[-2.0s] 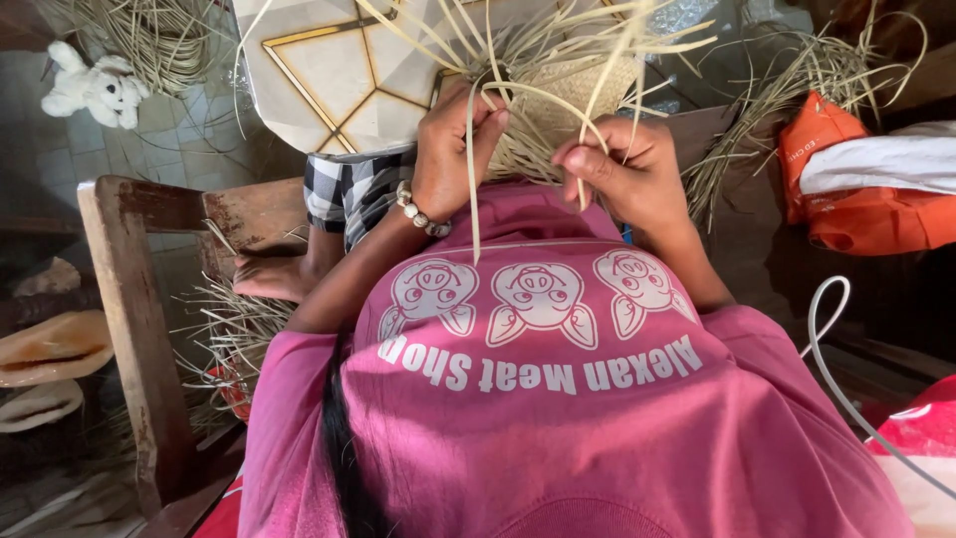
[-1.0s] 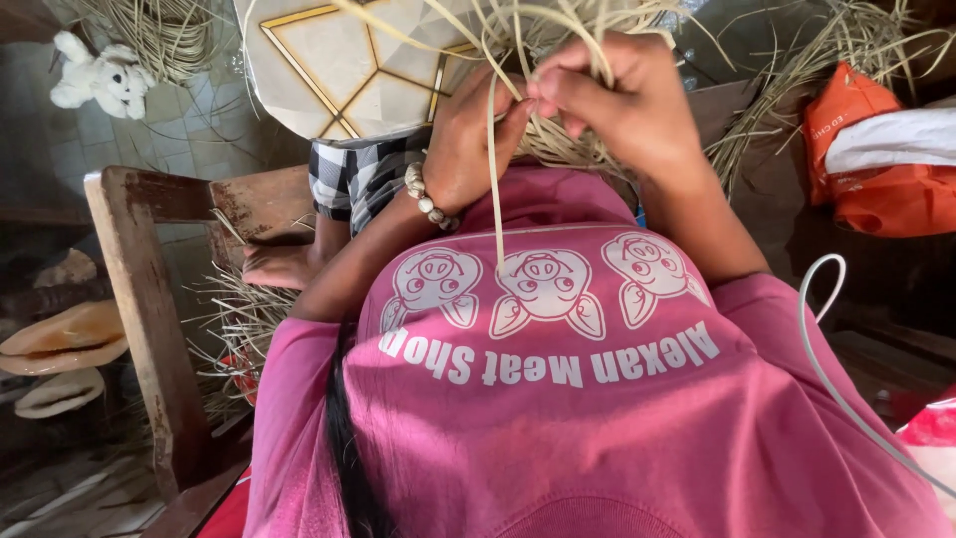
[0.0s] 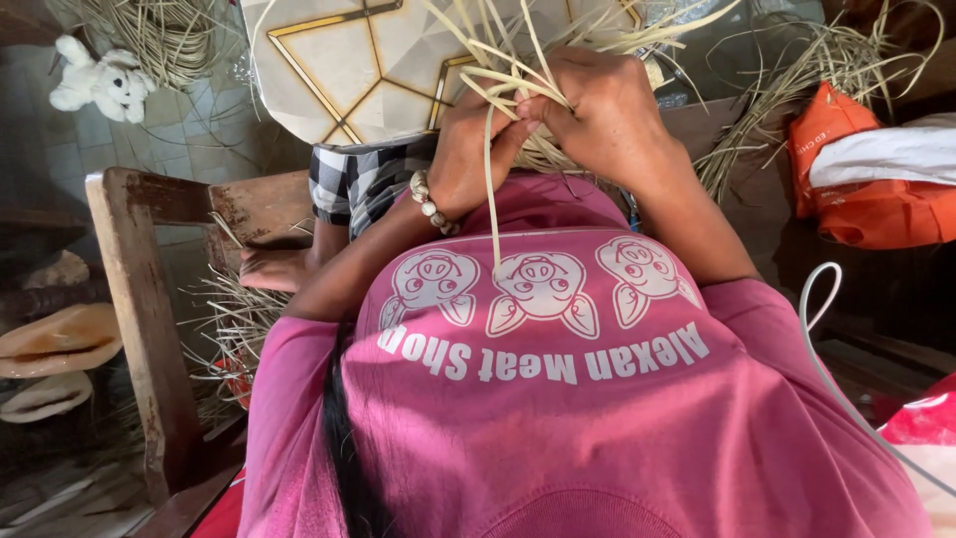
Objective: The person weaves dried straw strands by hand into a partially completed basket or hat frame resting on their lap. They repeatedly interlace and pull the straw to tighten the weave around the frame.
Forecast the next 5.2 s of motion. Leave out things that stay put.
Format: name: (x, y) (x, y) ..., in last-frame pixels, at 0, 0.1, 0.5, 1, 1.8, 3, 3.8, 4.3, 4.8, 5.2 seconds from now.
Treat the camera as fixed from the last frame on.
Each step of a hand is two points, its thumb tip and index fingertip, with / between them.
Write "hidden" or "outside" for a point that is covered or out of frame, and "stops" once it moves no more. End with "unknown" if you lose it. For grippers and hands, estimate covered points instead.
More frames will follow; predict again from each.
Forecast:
partly woven straw basket: (565, 97) (565, 96) (571, 90) (570, 89) (571, 90) (563, 93) (561, 92) (556, 83) (552, 84) (545, 90)
left hand: (533, 118)/(530, 118) (534, 124)/(522, 133) (527, 106)/(528, 108) (527, 102)/(535, 90) (516, 98)/(516, 79) (522, 97)/(523, 97) (503, 102)/(485, 121) (502, 82)/(498, 90) (498, 77)/(502, 74) outside
right hand: (523, 94)/(542, 99) (525, 92)/(538, 99) (560, 144)/(545, 146) (568, 166)/(576, 149) (534, 151)/(528, 141) (521, 83)/(534, 73) (617, 178)/(603, 160) (514, 148)/(488, 170) (522, 131)/(539, 119) (514, 142)/(565, 145)

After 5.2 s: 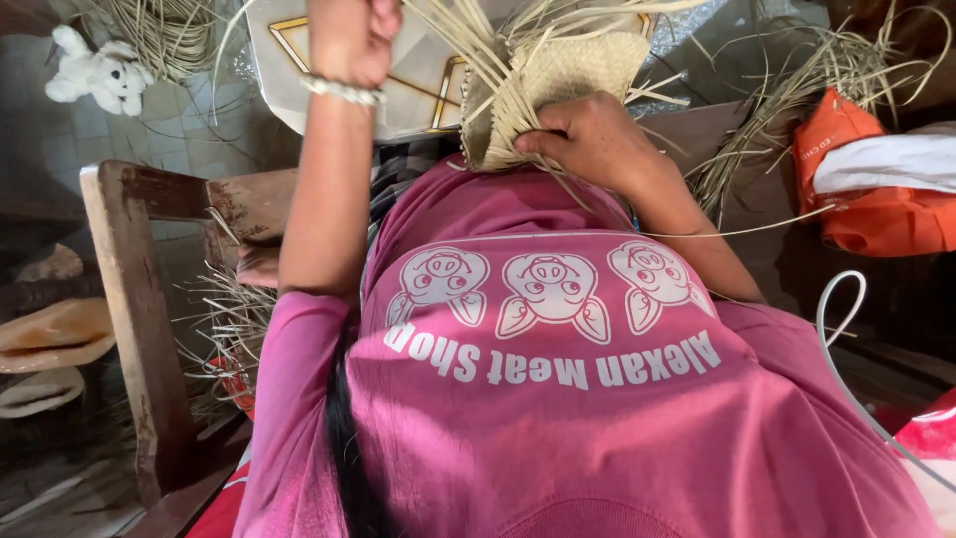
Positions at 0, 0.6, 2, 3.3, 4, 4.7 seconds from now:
partly woven straw basket: (550, 93) (549, 92) (563, 99) (569, 99) (573, 98) (574, 90)
left hand: outside (508, 94)/(506, 85) (552, 87)/(539, 91) (543, 69)/(538, 87) (553, 92)/(555, 89) (539, 83)/(544, 96)
right hand: (518, 144)/(569, 148) (529, 102)/(540, 81) (641, 39)/(643, 37) (733, 17)/(708, 10) (586, 80)/(573, 97) outside/(710, 21)

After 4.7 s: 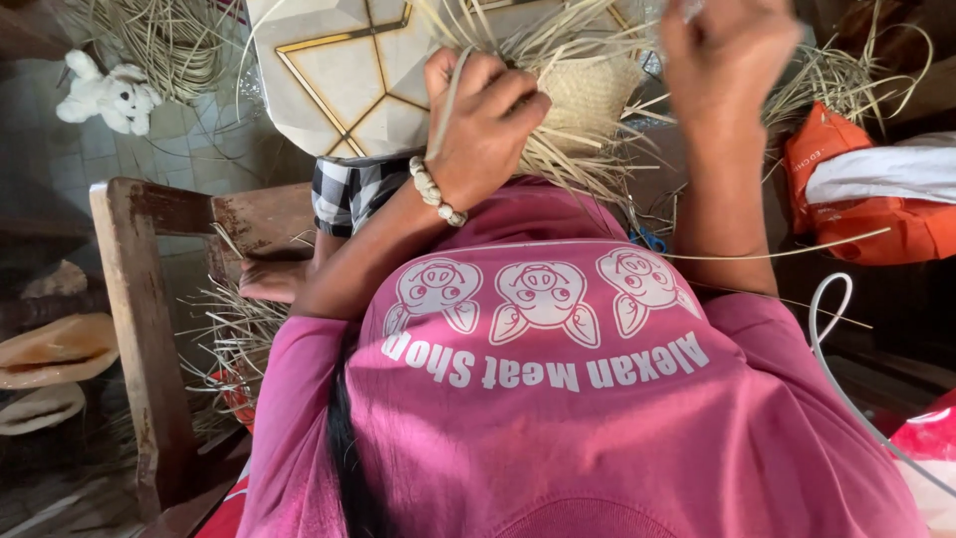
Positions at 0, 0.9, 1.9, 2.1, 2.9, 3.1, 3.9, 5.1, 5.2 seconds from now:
partly woven straw basket: (568, 102) (562, 105) (550, 120) (549, 120) (548, 118) (546, 120) (545, 118) (558, 106) (560, 103)
left hand: (535, 94)/(539, 107) (532, 82)/(503, 119) (518, 136)/(518, 131) (510, 130)/(516, 125) (502, 136)/(501, 135) (486, 129)/(495, 125) (520, 97)/(510, 106) (508, 106)/(514, 106) (492, 110)/(512, 107)
right hand: outside/(695, 36) (521, 136)/(541, 138) (533, 107)/(515, 82) (522, 120)/(509, 96) (521, 116)/(520, 98) (524, 111)/(520, 93) (540, 79)/(552, 80) (537, 168)/(528, 164) (539, 181)/(520, 178)

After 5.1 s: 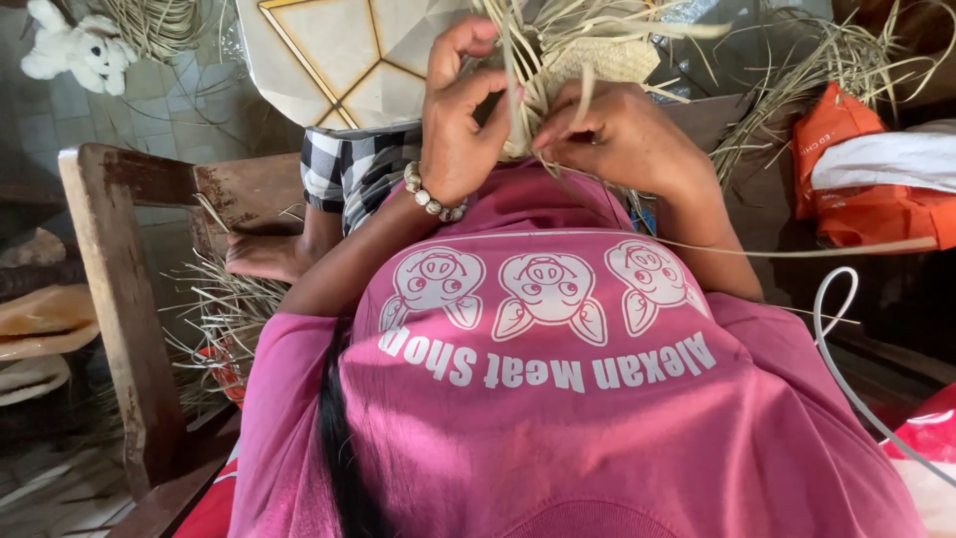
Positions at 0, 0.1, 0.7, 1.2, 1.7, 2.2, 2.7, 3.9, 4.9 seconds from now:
partly woven straw basket: (571, 87) (573, 83) (596, 77) (579, 80) (588, 78) (582, 83) (583, 93) (587, 97) (594, 94)
left hand: (516, 84)/(522, 85) (498, 88)/(520, 86) (547, 59)/(528, 79) (539, 57)/(536, 69) (537, 76)/(533, 76) (542, 82)/(536, 82) (543, 99)/(547, 63) (560, 115)/(571, 61) (468, 226)/(461, 227)
right hand: (544, 153)/(535, 149) (546, 168)/(526, 165) (512, 143)/(524, 149) (663, 183)/(673, 192) (540, 190)/(531, 181) (555, 134)/(548, 104) (566, 90)/(557, 75) (576, 96)/(565, 102) (436, 240)/(446, 256)

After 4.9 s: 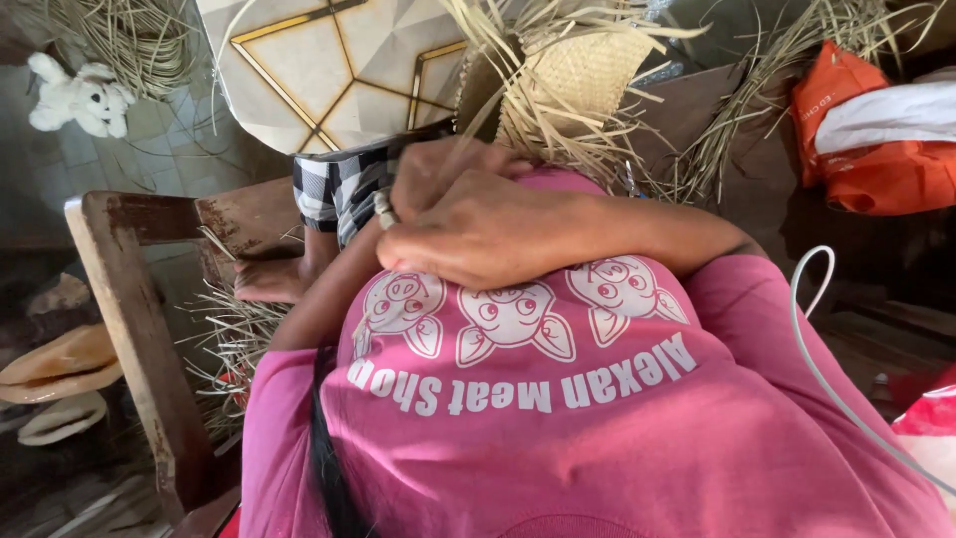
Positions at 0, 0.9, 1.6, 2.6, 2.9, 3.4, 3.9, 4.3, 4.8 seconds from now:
partly woven straw basket: (556, 87) (557, 94) (551, 100) (548, 105) (547, 105) (544, 105) (549, 104) (547, 108) (542, 108)
left hand: (443, 235)/(439, 236) (506, 90)/(489, 98) (496, 102)/(488, 117) (501, 113)/(494, 129) (498, 118)/(499, 131) (504, 125)/(504, 134) (497, 118)/(501, 130) (496, 119)/(495, 135) (499, 115)/(507, 117)
right hand: (408, 255)/(419, 269) (531, 42)/(510, 34) (504, 51)/(509, 54) (503, 104)/(498, 94) (517, 89)/(506, 105) (510, 98)/(516, 103) (522, 87)/(516, 92) (508, 88)/(501, 96) (494, 88)/(498, 92)

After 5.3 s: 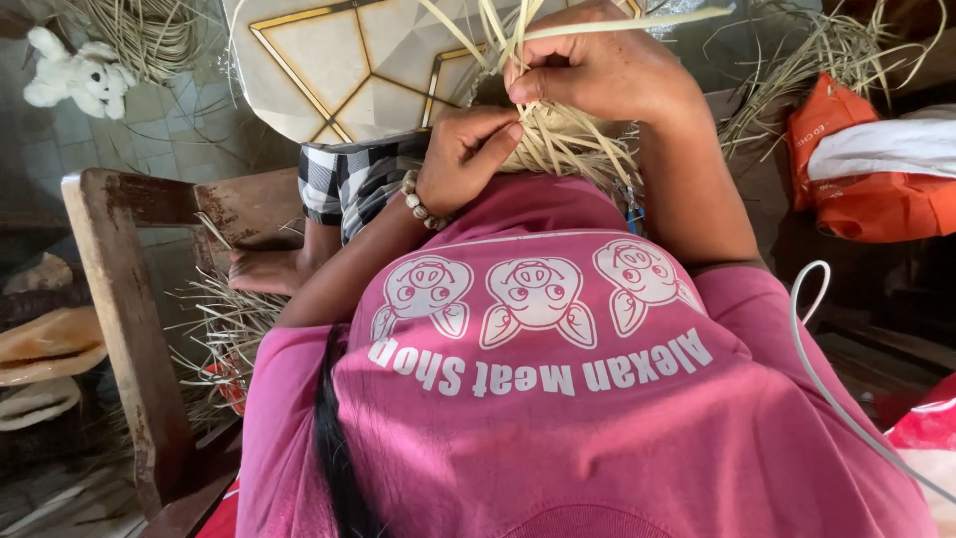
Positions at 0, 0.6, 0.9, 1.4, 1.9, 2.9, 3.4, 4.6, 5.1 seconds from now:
partly woven straw basket: (559, 114) (562, 112) (563, 109) (560, 109) (564, 96) stops
left hand: (522, 122)/(499, 154) (520, 124)/(521, 127) (517, 131)/(491, 155) (524, 129)/(517, 147) (514, 117)/(513, 136) (481, 119)/(496, 130) (517, 108)/(514, 114) (509, 104)/(508, 101) (518, 97)/(521, 88)
right hand: (514, 92)/(520, 94) (528, 103)/(529, 105) (513, 105)/(535, 106) (509, 101)/(513, 112) (538, 161)/(536, 156) (533, 142)/(562, 162) (534, 144)/(546, 150) (525, 180)/(532, 165) (691, 242)/(644, 202)

